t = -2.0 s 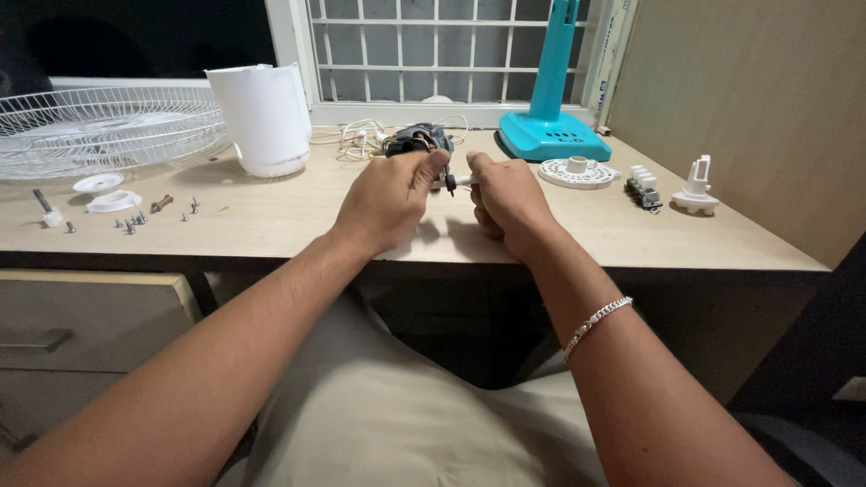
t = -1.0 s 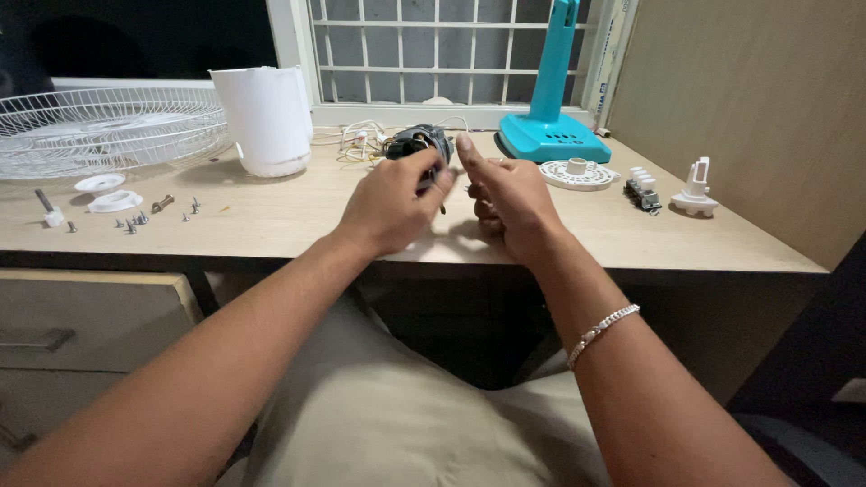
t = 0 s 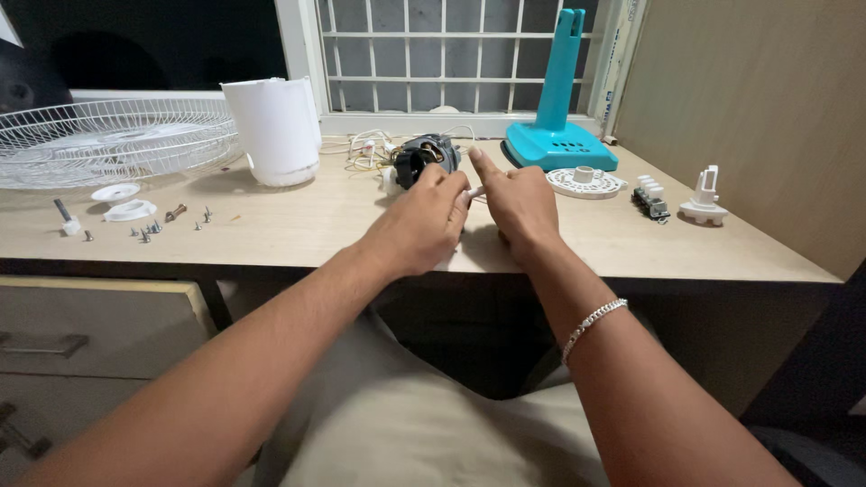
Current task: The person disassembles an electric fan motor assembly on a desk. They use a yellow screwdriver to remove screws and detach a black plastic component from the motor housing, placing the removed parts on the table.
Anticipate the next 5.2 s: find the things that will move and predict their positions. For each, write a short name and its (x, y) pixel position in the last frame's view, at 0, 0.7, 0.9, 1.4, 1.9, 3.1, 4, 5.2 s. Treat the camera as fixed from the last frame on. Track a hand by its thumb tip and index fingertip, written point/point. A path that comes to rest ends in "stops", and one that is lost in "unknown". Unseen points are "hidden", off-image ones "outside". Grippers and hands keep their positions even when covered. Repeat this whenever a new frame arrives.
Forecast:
electric fan motor: (425, 154) (425, 154) (425, 154) (426, 161) (428, 164) (426, 164) (425, 165) (375, 189)
black gearbox cover with white pin: (472, 193) (497, 175) (568, 153) (598, 195) (595, 196) (581, 202) (599, 195) (599, 195)
yellow screwdriver: hidden (515, 208) (515, 208) (515, 208) (515, 208) (515, 208) (524, 177) (464, 196)
small white plastic crank disc: (388, 177) (388, 177) (388, 177) (386, 175) (400, 181) (431, 185) (457, 167) (421, 186)
left hand: (473, 190)/(470, 195) (484, 170)/(474, 187) (447, 134)/(430, 141) (403, 192)/(397, 150) (408, 198)/(404, 161) (378, 158)/(373, 157) (436, 186)/(422, 135) (406, 190)/(389, 181)
right hand: (474, 153)/(486, 207) (493, 137)/(514, 186) (596, 119)/(604, 175) (607, 174)/(620, 180) (596, 166)/(619, 150) (591, 176)/(580, 157) (535, 190)/(538, 191) (471, 187)/(476, 208)

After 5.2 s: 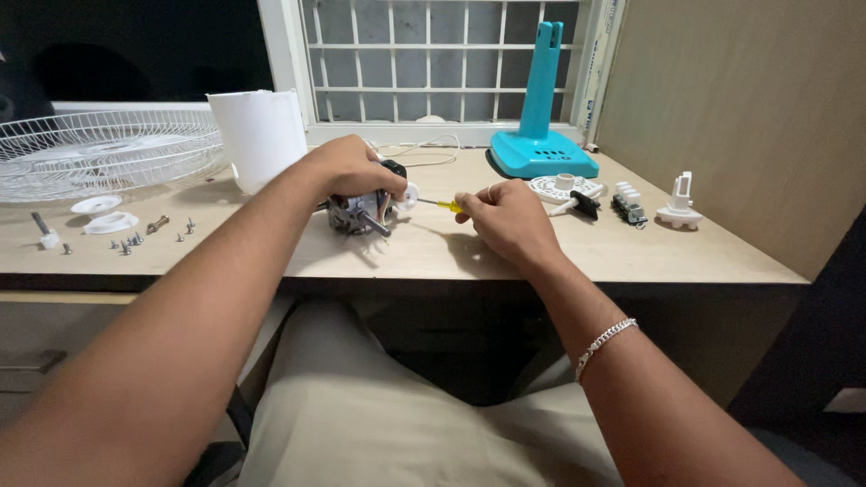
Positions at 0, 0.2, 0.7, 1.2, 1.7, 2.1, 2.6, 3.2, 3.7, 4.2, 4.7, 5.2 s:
left hand: (394, 199)/(377, 191) (390, 196)/(381, 190) (390, 193)/(379, 192) (394, 192)/(379, 191) (393, 191)/(381, 188) (397, 187)/(388, 191) (407, 187)/(395, 197) (396, 186)/(386, 191) stops
right hand: (458, 197)/(463, 216) (456, 191)/(459, 216) (449, 188)/(446, 220) (449, 192)/(447, 219) (446, 189)/(443, 222) (447, 187)/(444, 221) (446, 187)/(444, 221) (452, 188)/(449, 222) (454, 190)/(451, 222) (442, 185)/(451, 217) (437, 200)/(448, 199) (431, 201)/(447, 195)

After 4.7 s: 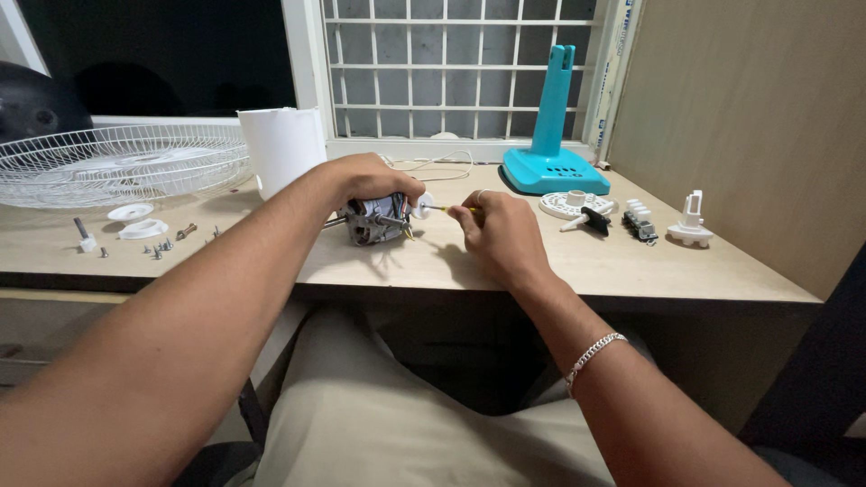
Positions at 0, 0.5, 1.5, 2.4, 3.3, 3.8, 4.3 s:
yellow screwdriver: (457, 210) (466, 210) (453, 213) (472, 223) (469, 224) (477, 225) (466, 225)
right hand: (452, 213)/(463, 212) (447, 214)/(462, 208) (453, 199)/(463, 210) (462, 232)/(458, 217) (455, 227)/(459, 211) (450, 214)/(465, 221) (450, 230)/(451, 217)

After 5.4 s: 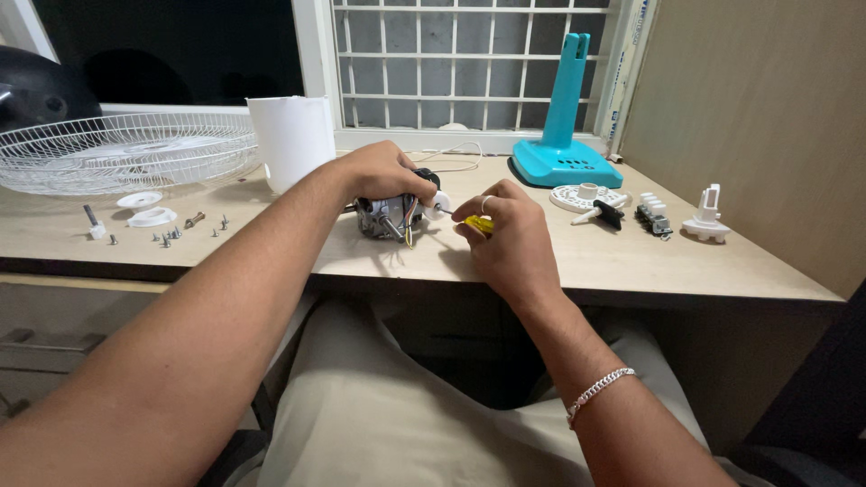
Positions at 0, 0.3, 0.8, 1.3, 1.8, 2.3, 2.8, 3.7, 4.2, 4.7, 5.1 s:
yellow screwdriver: (475, 222) (484, 224) (474, 225) (498, 219) (541, 238) stops
right hand: (456, 228)/(454, 213) (455, 210)/(471, 207) (462, 231)/(470, 219) (505, 232)/(506, 225) (446, 219)/(450, 210) (442, 210)/(450, 205) stops

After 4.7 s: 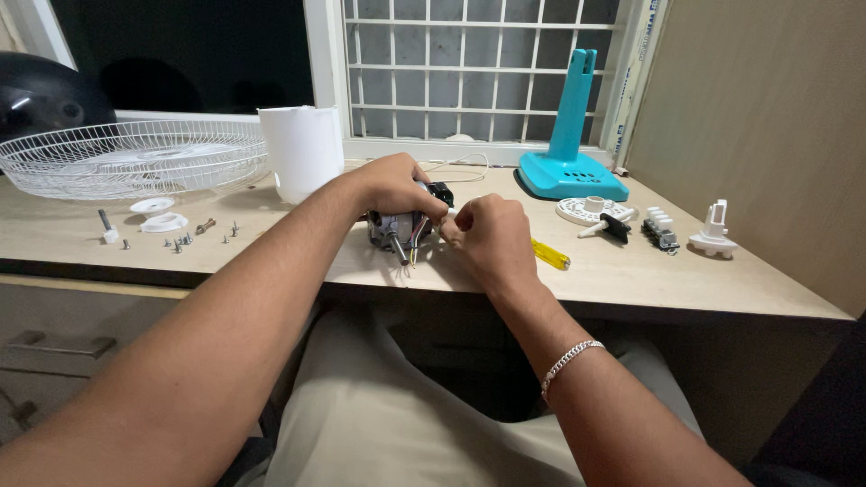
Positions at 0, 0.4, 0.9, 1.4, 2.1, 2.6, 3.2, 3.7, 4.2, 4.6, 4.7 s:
electric fan motor: (405, 223) (404, 222) (405, 221) (407, 222) (412, 210) (401, 198) stops
left hand: (435, 217)/(428, 214) (437, 219)/(428, 213) (435, 218)/(429, 214) (439, 218)/(434, 214) (426, 223)/(439, 190) (456, 209)/(477, 188) (467, 211)/(470, 204) (465, 208)/(465, 198) (386, 190)/(378, 170) (219, 242)/(167, 196) (214, 240)/(164, 194)
right hand: (446, 220)/(458, 222) (447, 227)/(453, 219) (448, 228)/(460, 221) (460, 209)/(470, 210) (473, 216)/(473, 219) (471, 221)/(479, 216) (467, 215)/(479, 209) (478, 213)/(482, 202) (428, 219)/(419, 208) (325, 273)/(292, 228) (319, 270)/(291, 229)

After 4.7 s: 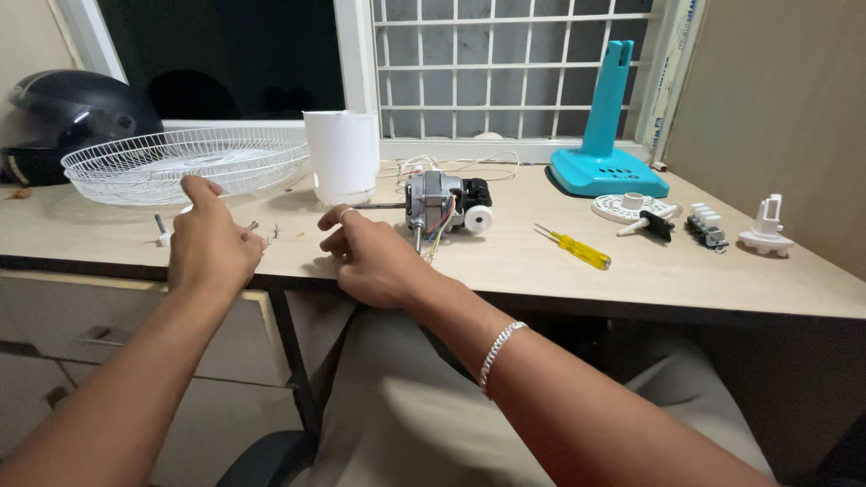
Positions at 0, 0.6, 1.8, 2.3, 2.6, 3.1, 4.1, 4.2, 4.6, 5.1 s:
electric fan motor: (441, 202) (441, 202) (464, 190) stops
small white plastic crank disc: (478, 219) (478, 219) (481, 216) (479, 220) (481, 223) (485, 216) (500, 211) (502, 211) (572, 219) (620, 243)
left hand: (257, 237)/(212, 195) (244, 235)/(228, 204) (474, 230)/(466, 211) (468, 234)/(463, 216) (475, 229)/(461, 222) (476, 206)/(466, 199) (503, 227)/(495, 213) (507, 229)/(501, 215) (570, 230)/(577, 207) (626, 257)/(613, 193)
right hand: (355, 266)/(328, 226) (352, 261)/(332, 230) (492, 227)/(493, 216) (493, 228)/(496, 219) (485, 227)/(495, 222) (497, 207)/(499, 211) (511, 213)/(510, 209) (515, 212)/(513, 208) (576, 217)/(588, 208) (627, 240)/(634, 236)

